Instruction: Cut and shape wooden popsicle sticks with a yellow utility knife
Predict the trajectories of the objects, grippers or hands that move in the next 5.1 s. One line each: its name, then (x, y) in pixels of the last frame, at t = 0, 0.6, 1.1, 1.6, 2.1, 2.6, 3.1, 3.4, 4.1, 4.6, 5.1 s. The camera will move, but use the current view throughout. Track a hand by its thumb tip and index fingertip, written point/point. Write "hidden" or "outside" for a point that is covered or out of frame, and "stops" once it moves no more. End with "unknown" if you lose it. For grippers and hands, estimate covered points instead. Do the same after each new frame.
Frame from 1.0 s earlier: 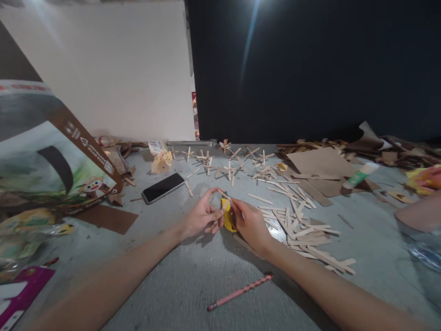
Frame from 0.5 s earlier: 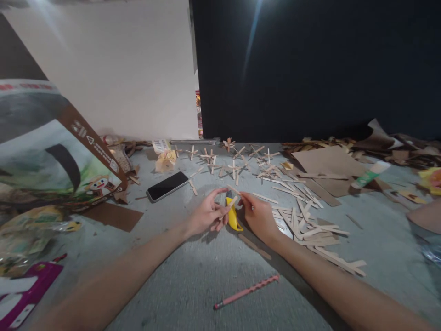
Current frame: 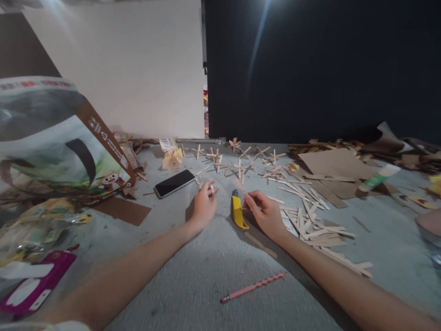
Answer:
yellow utility knife: (238, 211) (238, 211) (237, 199) (246, 191) (240, 197) (240, 197) (235, 200) (241, 200) (247, 195) (245, 196) (243, 197)
wooden popsicle stick: (241, 188) (233, 197) (213, 182) (220, 180) (220, 183) (222, 184) (221, 184) (219, 183) (230, 199) (224, 191) (228, 195)
left hand: (214, 194)/(217, 183) (242, 203)/(241, 206) (227, 187)/(219, 190) (226, 188)/(222, 196) (226, 189)/(224, 198) (227, 190)/(224, 200) (227, 190)/(225, 201) (225, 189)/(224, 199) (230, 200)/(230, 202) (232, 191)/(223, 199) (238, 198)/(235, 205)
right hand: (245, 195)/(245, 204) (238, 206)/(236, 214) (236, 211)/(230, 199) (250, 202)/(242, 189) (245, 204)/(236, 192) (244, 204)/(235, 191) (240, 207)/(232, 195) (246, 198)/(235, 192) (240, 197)/(243, 206) stops

